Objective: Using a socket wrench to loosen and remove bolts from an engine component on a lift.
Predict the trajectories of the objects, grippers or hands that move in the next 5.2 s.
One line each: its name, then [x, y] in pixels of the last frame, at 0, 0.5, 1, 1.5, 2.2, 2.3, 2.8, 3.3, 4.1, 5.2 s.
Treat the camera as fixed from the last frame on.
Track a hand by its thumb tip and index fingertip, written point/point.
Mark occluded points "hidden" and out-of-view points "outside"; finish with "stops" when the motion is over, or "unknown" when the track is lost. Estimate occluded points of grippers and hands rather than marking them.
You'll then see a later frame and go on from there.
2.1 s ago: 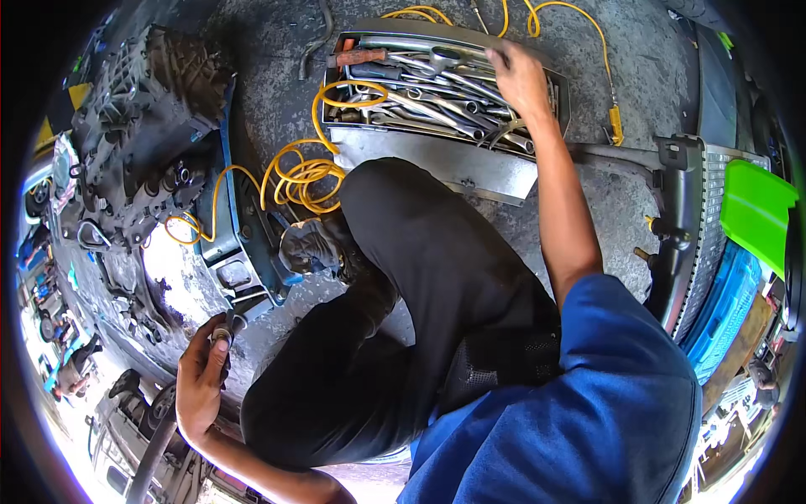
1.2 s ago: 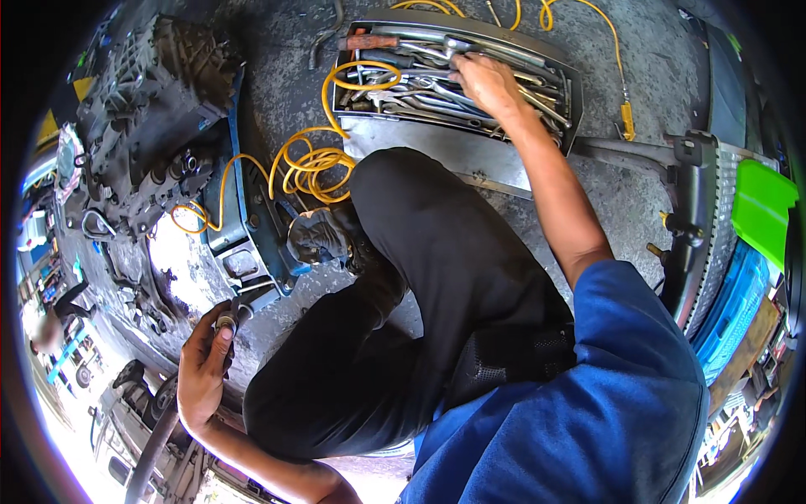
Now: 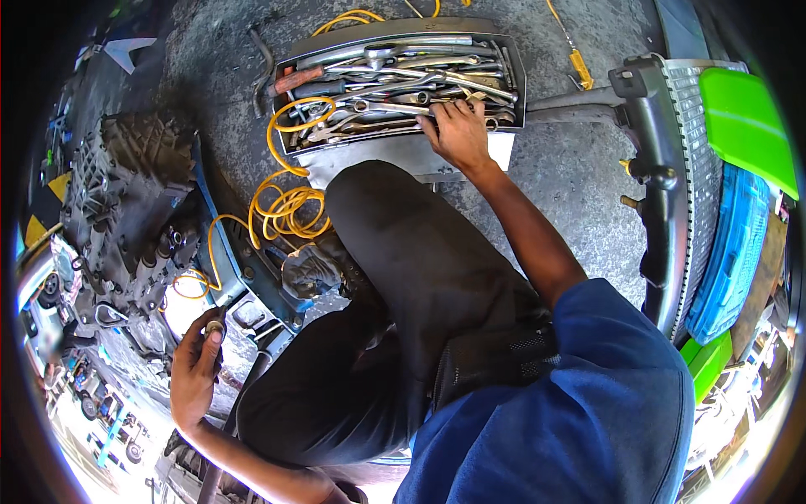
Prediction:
ratchet wrench with yellowish handle: [214, 336] [228, 359] [231, 356] [231, 357] [230, 354] [227, 349] [224, 344] [230, 346] [202, 354] [236, 361]
long chrome extension bar: hidden hidden hidden hidden hidden hidden hidden hidden outside [190, 252]
silver offset ring spanner: hidden [402, 49] [406, 41] [477, 61] hidden hidden hidden hidden hidden hidden
left hand: [217, 331]/[217, 313] [230, 358]/[228, 344] [232, 351]/[228, 335] [233, 355]/[231, 341] [233, 355]/[232, 340] [231, 348]/[228, 333] [224, 338]/[224, 323] [230, 342]/[231, 329] [176, 325]/[194, 310] [248, 324]/[192, 314]
right hand: [421, 117]/[436, 110] [397, 50]/[439, 65] [419, 46]/[441, 51] [497, 44]/[511, 38] [468, 104]/[475, 90] [472, 101]/[481, 90] [470, 99]/[462, 75] [468, 98]/[444, 82] [393, 35]/[375, 44] [197, 256]/[216, 290]

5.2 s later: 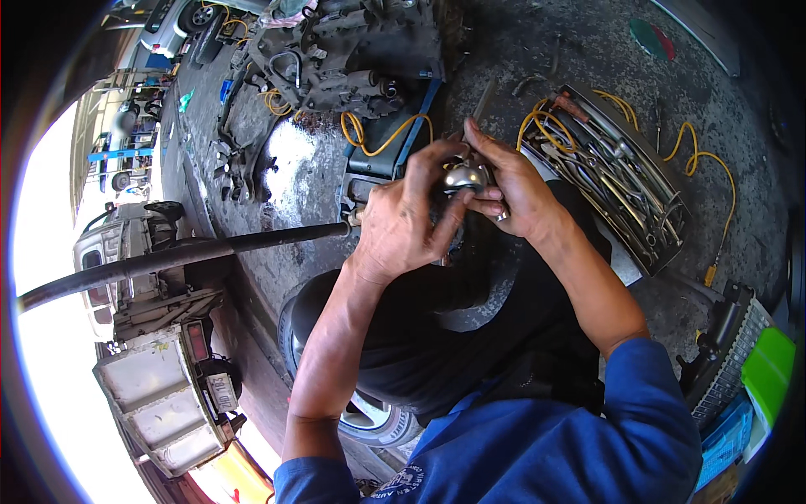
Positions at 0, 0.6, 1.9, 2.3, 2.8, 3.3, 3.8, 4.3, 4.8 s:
ratchet wrench with yellowish handle: [422, 199] [410, 207] [342, 170] [366, 196] [402, 197] [385, 201] [416, 225] [425, 190] [471, 162]
long chrome extension bar: [476, 116] [451, 117] hidden [443, 104] [443, 155] [449, 173] [462, 179] [449, 153] [441, 117]
small chrome socket: hidden hidden hidden [473, 159] [482, 197] [490, 150] [484, 155] [459, 135] [416, 120]
left hand: [464, 192]/[442, 141] [460, 215]/[460, 171] [349, 129]/[349, 122] [349, 139]/[379, 126] [438, 178]/[439, 158] [431, 190]/[433, 176] [443, 207]/[445, 189] [450, 174]/[442, 158] [381, 124]/[386, 134]
right hand: [478, 123]/[456, 152] [456, 160]/[456, 180] [476, 212]/[483, 215] [461, 84]/[435, 105] [445, 133]/[458, 150] [495, 127]/[483, 125] [484, 136]/[476, 133] [472, 114]/[448, 129] [466, 111]/[475, 114]

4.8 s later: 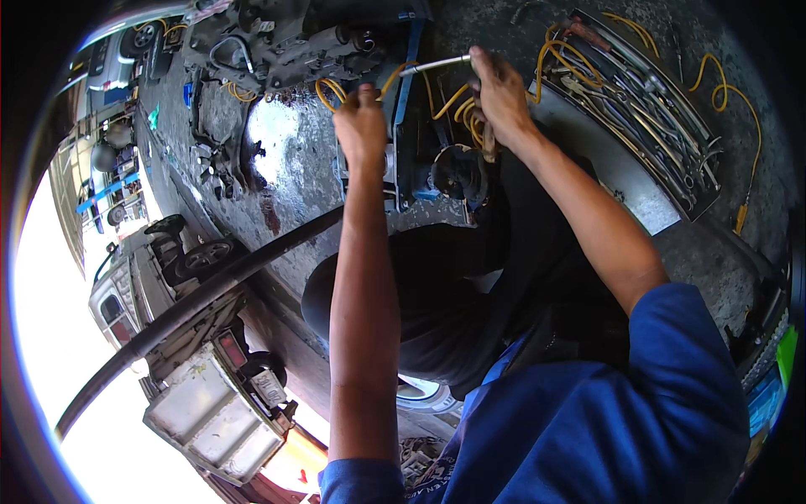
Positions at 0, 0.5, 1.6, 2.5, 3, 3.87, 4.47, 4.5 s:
ratchet wrench with yellowish handle: [485, 111] [487, 81] [471, 98] [477, 101] [466, 91] [485, 86] [481, 78] [483, 77]
long chrome extension bar: [438, 63] [449, 41] [429, 61] [432, 66] [409, 63] [426, 55] [435, 43] [438, 43]
small chrome socket: [407, 72] [416, 49] [394, 64] [402, 68] [382, 66] [391, 59] hidden hidden
left hand: [366, 86]/[374, 95] [376, 76]/[385, 78] [363, 74]/[376, 61] [495, 113]/[487, 111] [437, 91]/[438, 96] [351, 83]/[360, 66] [354, 65]/[367, 53] [350, 61]/[364, 47]
right hand: [469, 52]/[478, 52] [483, 29]/[478, 39] [464, 57]/[457, 66] [458, 58]/[472, 64] [439, 55]/[451, 51] [457, 47]/[468, 53] [459, 39]/[463, 47] [456, 38]/[460, 46]

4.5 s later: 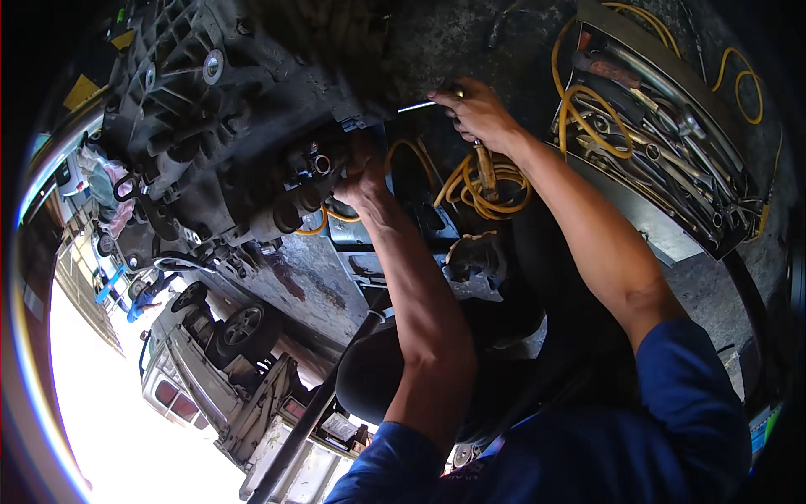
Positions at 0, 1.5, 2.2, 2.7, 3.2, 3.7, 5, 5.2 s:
ratchet wrench with yellowish handle: [479, 144] [471, 126] [482, 112] [477, 116] [484, 104] [481, 106] [466, 123] [455, 126]
long chrome extension bar: [411, 108] [414, 94] [420, 89] [420, 93] [435, 82] [420, 83] [406, 96] [407, 100]
small chrome socket: hidden hidden hidden hidden hidden [368, 115] [357, 124] [357, 128]
left hand: [314, 161]/[323, 147] [330, 156]/[338, 126] [332, 151]/[339, 127] [323, 159]/[330, 133] [321, 233]/[311, 228] [123, 162]/[100, 169] [117, 176]/[101, 163] [116, 176]/[100, 165]
right hand: [432, 96]/[439, 103] [421, 92]/[417, 88] [435, 71]/[429, 64] [425, 80]/[428, 87] [425, 73]/[426, 83] [422, 74]/[418, 81] [417, 73]/[420, 81] [423, 80]/[418, 94]

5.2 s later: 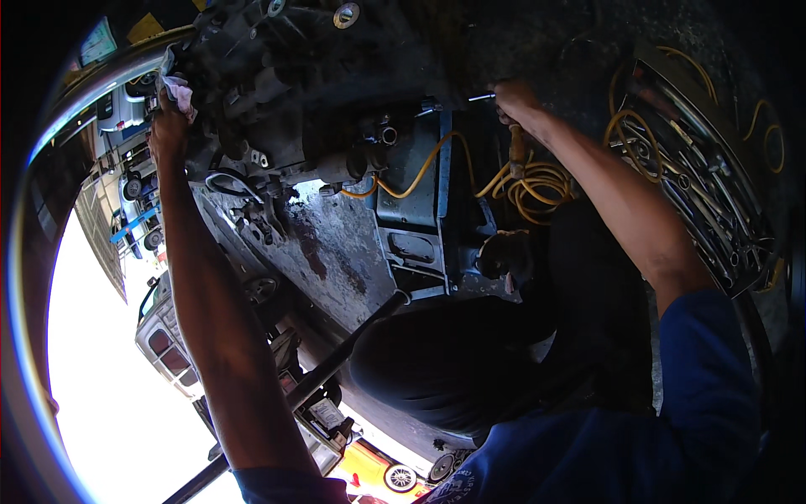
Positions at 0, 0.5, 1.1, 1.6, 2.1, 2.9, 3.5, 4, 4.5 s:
ratchet wrench with yellowish handle: [514, 131] [534, 132] [528, 144] [541, 121] [523, 138] [509, 150] [518, 138] [506, 150] [528, 134]
long chrome extension bar: [475, 98] [489, 90] [495, 109] [504, 88] [481, 98] [468, 110] [475, 101] [451, 114] [480, 94]
small chrome socket: [424, 113] [435, 104] [439, 118] [453, 99] [429, 112] [424, 114] [429, 111] [420, 122] hidden
left hand: [179, 100]/[165, 86] [179, 84]/[170, 85] [188, 94]/[168, 82] [174, 65]/[160, 88] [178, 104]/[173, 88] stops
right hand: [493, 83]/[486, 95] [494, 91]/[499, 98] [510, 86]/[514, 79] [506, 71]/[519, 63] [490, 82]/[499, 102] [487, 92]/[492, 99] [492, 86]/[495, 72] [467, 107]/[477, 89] [501, 83]/[498, 88]

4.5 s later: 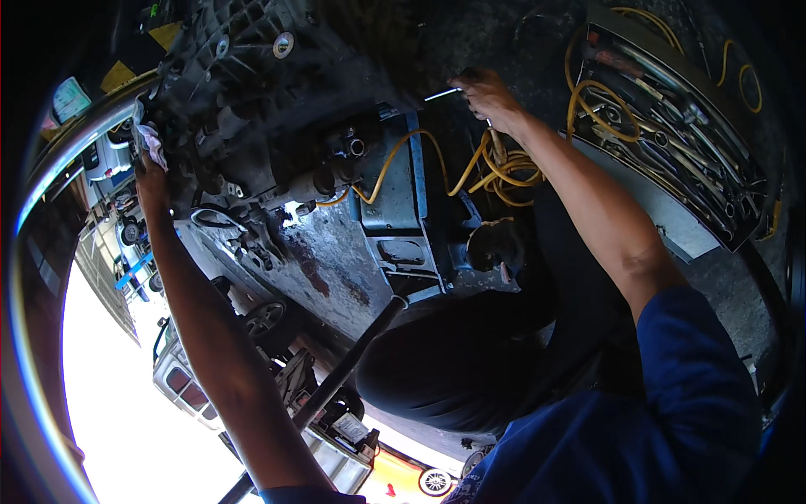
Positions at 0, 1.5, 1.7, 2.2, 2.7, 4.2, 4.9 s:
ratchet wrench with yellowish handle: [490, 125] [491, 135] [473, 134] [490, 135] [498, 136] [480, 141] [474, 146]
long chrome extension bar: [436, 96] [438, 106] [419, 108] [435, 101] [448, 99] [435, 105] [422, 114]
small chrome socket: hidden [395, 118] [378, 119] [394, 115] [396, 111] hidden [364, 128]
left hand: [149, 156]/[142, 147] [135, 185]/[137, 199] [495, 167]/[447, 150] [445, 155]/[437, 160] [512, 147]/[505, 151] [502, 151]/[502, 151] [498, 163]/[474, 152]
right hand: [453, 81]/[452, 86] [461, 90]/[452, 94] [445, 96]/[438, 99] [459, 92]/[452, 96] [455, 88]/[463, 93] [444, 93]/[455, 102] [427, 99]/[432, 93]

